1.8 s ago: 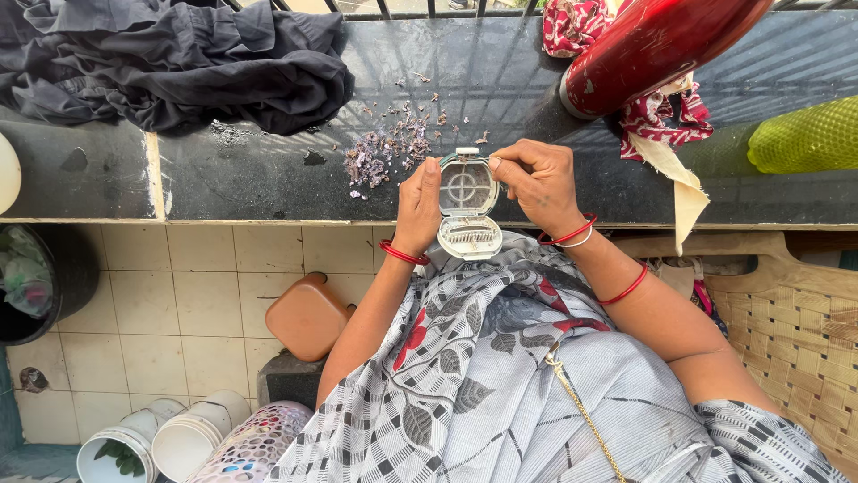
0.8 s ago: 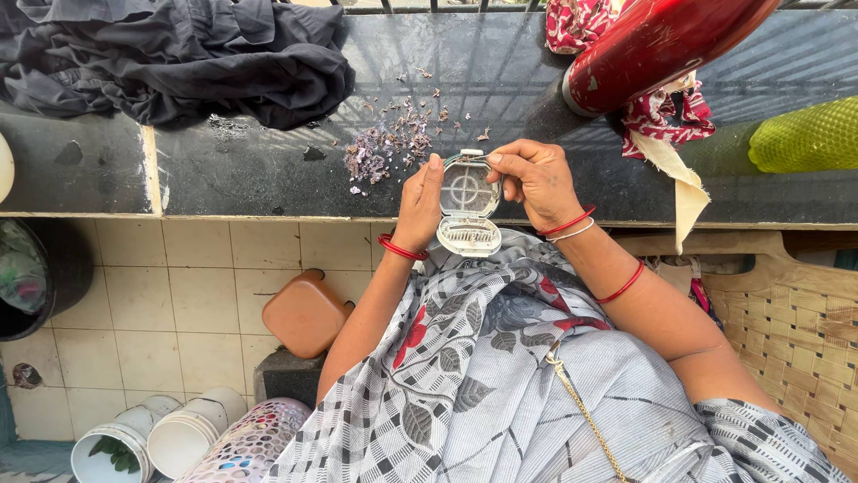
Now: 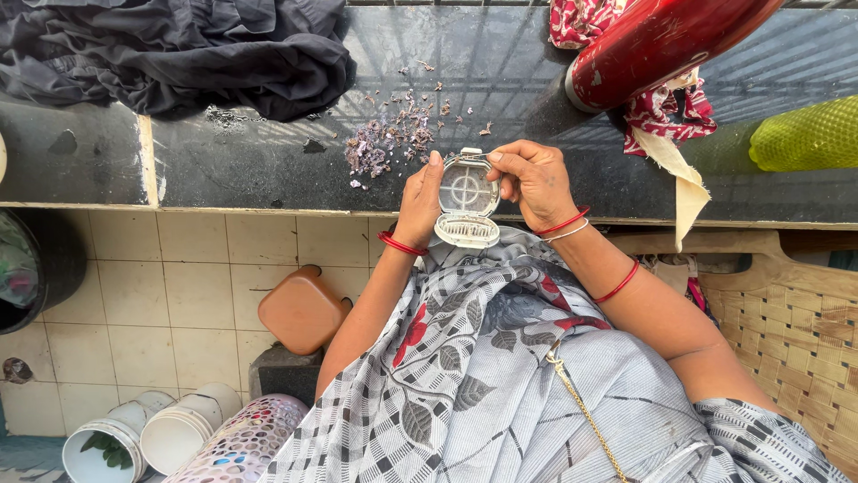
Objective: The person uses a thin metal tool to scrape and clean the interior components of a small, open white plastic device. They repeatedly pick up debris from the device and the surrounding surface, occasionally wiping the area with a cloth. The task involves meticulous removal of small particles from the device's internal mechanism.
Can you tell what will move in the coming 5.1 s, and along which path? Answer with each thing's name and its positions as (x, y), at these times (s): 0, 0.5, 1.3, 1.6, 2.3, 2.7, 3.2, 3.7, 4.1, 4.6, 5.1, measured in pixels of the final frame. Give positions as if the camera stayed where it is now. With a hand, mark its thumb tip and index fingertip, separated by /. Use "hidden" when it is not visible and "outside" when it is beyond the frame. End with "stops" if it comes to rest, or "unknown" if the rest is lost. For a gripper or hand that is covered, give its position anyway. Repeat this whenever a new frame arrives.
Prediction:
white hinged plastic lint filter: (466, 200) (464, 196) (464, 210) (464, 210) (441, 202) (434, 204) (443, 198) (447, 186) (475, 183) (485, 192) (481, 198)
thin metal safety pin: (485, 156) (500, 135) (457, 147) (457, 145) (494, 102) (496, 90) (487, 137) (508, 115) (534, 138) (543, 161) (531, 169)
left hand: (434, 158)/(457, 180) (427, 158)/(459, 174) (438, 159)/(443, 190) (438, 160)/(442, 190) (405, 165)/(420, 192) (395, 167)/(408, 194) (404, 161)/(420, 184) (413, 153)/(428, 162) (444, 133)/(459, 152) (452, 147)/(473, 141) (449, 159)/(464, 146)
right hand: (496, 157)/(492, 160) (496, 143)/(489, 131) (463, 174)/(468, 174) (461, 173)/(467, 169) (493, 125)/(495, 123) (506, 104)/(494, 100) (500, 136)/(494, 134) (520, 129)/(510, 126) (552, 146)/(546, 147) (553, 171)/(555, 175) (544, 178)/(547, 183)

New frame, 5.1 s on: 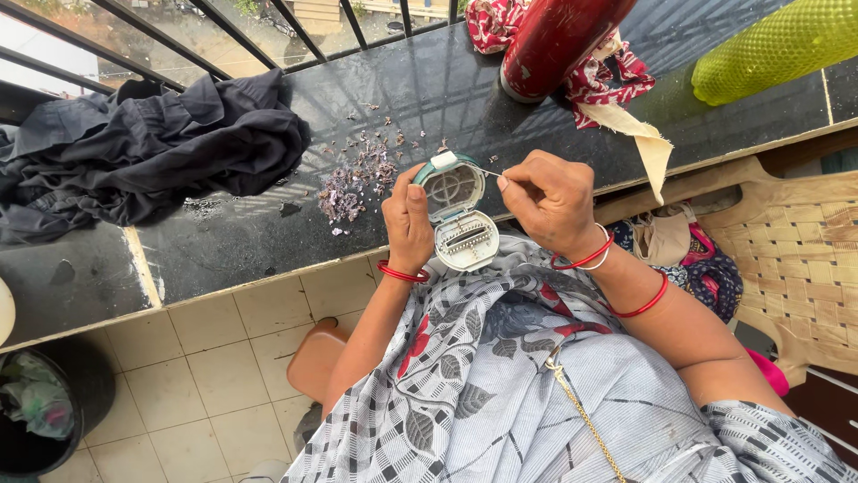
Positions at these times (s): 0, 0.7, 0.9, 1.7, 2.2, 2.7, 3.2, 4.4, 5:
white hinged plastic lint filter: (457, 211) (449, 213) stops
thin metal safety pin: (491, 173) (474, 170) (470, 171) (468, 164) (473, 154) (463, 147) (454, 148) (467, 166) (462, 168)
left hand: (416, 184)/(429, 167) (406, 187)/(419, 173) (406, 189)/(417, 174) (404, 189)/(421, 177) (400, 190)/(416, 179) (401, 186)/(414, 177) (414, 188)/(421, 178) (396, 188)/(414, 179) (401, 187)/(416, 178)
right hand: (504, 178)/(509, 181) (486, 173)/(492, 177) (478, 175)/(484, 178) (483, 165)/(484, 168) (488, 154)/(490, 163) (480, 159)/(468, 153) (453, 173)/(456, 171) (477, 165)/(481, 171) (471, 168)/(473, 172)

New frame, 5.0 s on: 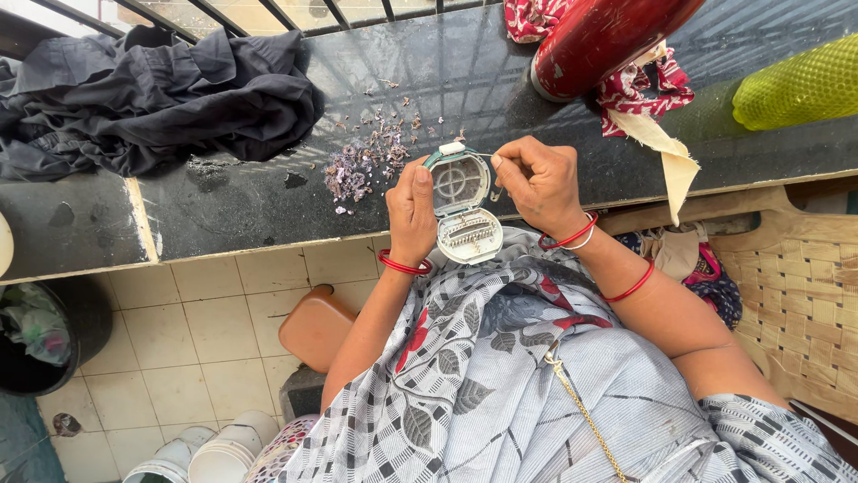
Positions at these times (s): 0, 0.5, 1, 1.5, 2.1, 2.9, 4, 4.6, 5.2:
thin metal safety pin: (488, 156) (487, 155) (487, 153) (489, 155) (484, 161) (476, 169) (475, 169) (484, 160) (483, 163)
left hand: (423, 169)/(438, 161) (424, 168)/(439, 161) (418, 162)/(425, 188) (411, 170)/(433, 164) (415, 174)/(434, 163) (421, 175)/(438, 162) (428, 172)/(438, 162) (425, 173)/(440, 161) (430, 171)/(447, 164)
right hand: (497, 157)/(499, 162) (497, 157)/(494, 162) (497, 154)/(495, 158) (503, 157)/(504, 162) (495, 164)/(499, 168) (487, 172)/(490, 174) (484, 182)/(486, 180) (496, 161)/(500, 165) (490, 164)/(493, 169)

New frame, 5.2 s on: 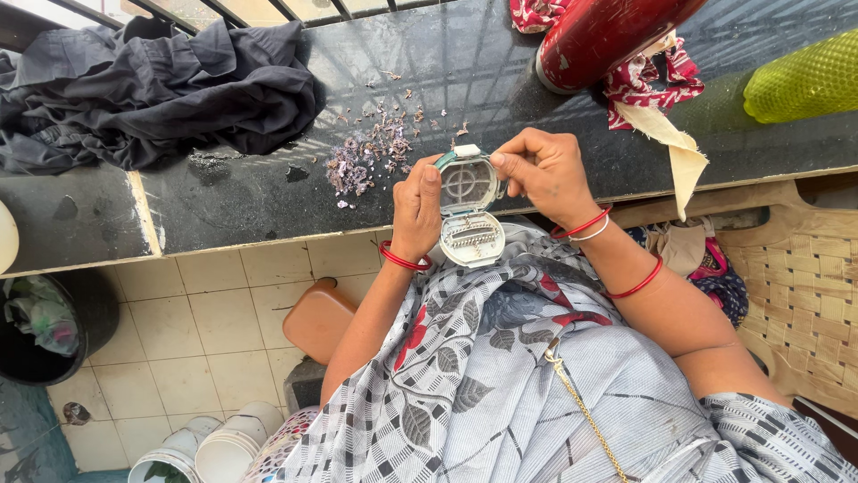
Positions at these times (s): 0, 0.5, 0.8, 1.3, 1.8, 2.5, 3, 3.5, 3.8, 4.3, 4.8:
white hinged plastic lint filter: (469, 205) (448, 196) (463, 208) (476, 209) (467, 198) (469, 201) stops
thin metal safety pin: (487, 157) (495, 148) (491, 157) (505, 157) (505, 158) (505, 160) (500, 159) stops
left hand: (433, 166)/(450, 158) (405, 160)/(438, 161) (436, 156)/(471, 170) (451, 162)/(478, 171) (447, 149)/(469, 164) (437, 156)/(440, 181) stops
right hand: (494, 158)/(497, 164) (511, 146)/(507, 147) (500, 164)/(493, 157) (503, 165)/(495, 166) (514, 176)/(515, 173) (515, 168)/(518, 163) (509, 163)/(507, 169) stops

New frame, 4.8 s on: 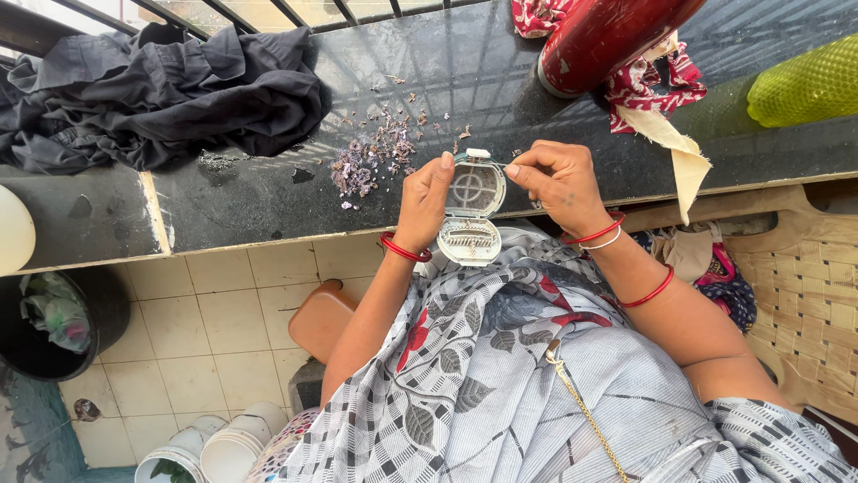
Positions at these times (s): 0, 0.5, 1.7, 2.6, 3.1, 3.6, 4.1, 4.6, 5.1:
white hinged plastic lint filter: (472, 208) (470, 207) (433, 198) (431, 202) (438, 202) (456, 204) stops
thin metal safety pin: (500, 165) (498, 163) (486, 138) (497, 135) (504, 133) (484, 165) (484, 167) (487, 165) (494, 152)
left hand: (446, 159)/(450, 186) (446, 159)/(452, 188) (394, 160)/(429, 172) (392, 164)/(427, 173) (400, 164)/(430, 174) (421, 160)/(426, 189) (433, 162)/(443, 186) (435, 165)/(454, 188) (428, 159)/(456, 174)
right hand: (511, 170)/(511, 176) (510, 168)/(510, 175) (498, 146)/(494, 140) (505, 175)/(481, 146) (516, 146)/(514, 141) (499, 170)/(501, 165) (493, 172)/(494, 169) (496, 169)/(498, 173) (509, 159)/(509, 161)

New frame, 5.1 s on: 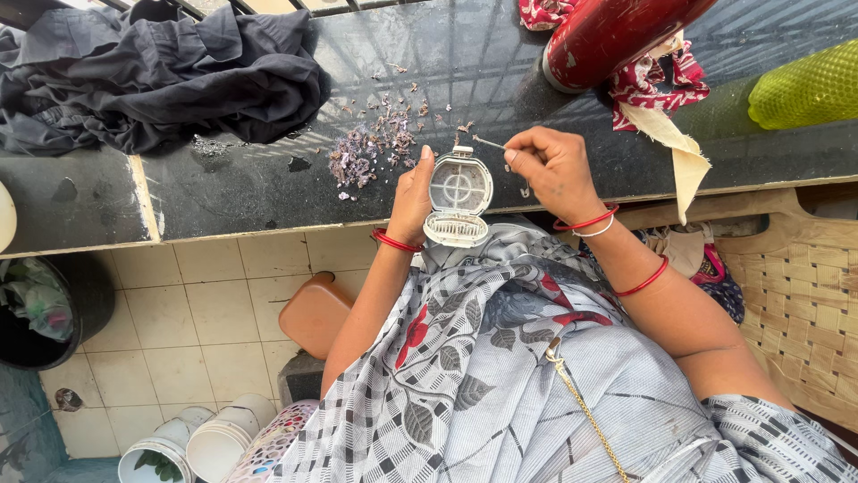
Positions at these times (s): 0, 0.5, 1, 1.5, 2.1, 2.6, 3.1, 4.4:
white hinged plastic lint filter: (459, 199) (458, 198) (455, 205) (461, 211) (448, 193) (445, 186) (449, 194) (445, 188)
thin metal safety pin: (493, 145) (477, 162) (452, 150) (448, 149) (500, 110) (471, 139) hidden (522, 93)
left hand: (425, 151)/(453, 167) (425, 153)/(437, 186) (414, 154)/(444, 179) (430, 153)/(435, 188) (405, 153)/(419, 190) (394, 152)/(415, 182) (408, 152)/(425, 180) (397, 154)/(428, 161)
right hand: (508, 153)/(508, 154) (486, 171)/(483, 169) (466, 180)/(459, 176) (466, 188)/(471, 186) (499, 142)/(501, 144) (472, 170)/(475, 164) (463, 181)/(471, 180) (508, 136)/(519, 135)

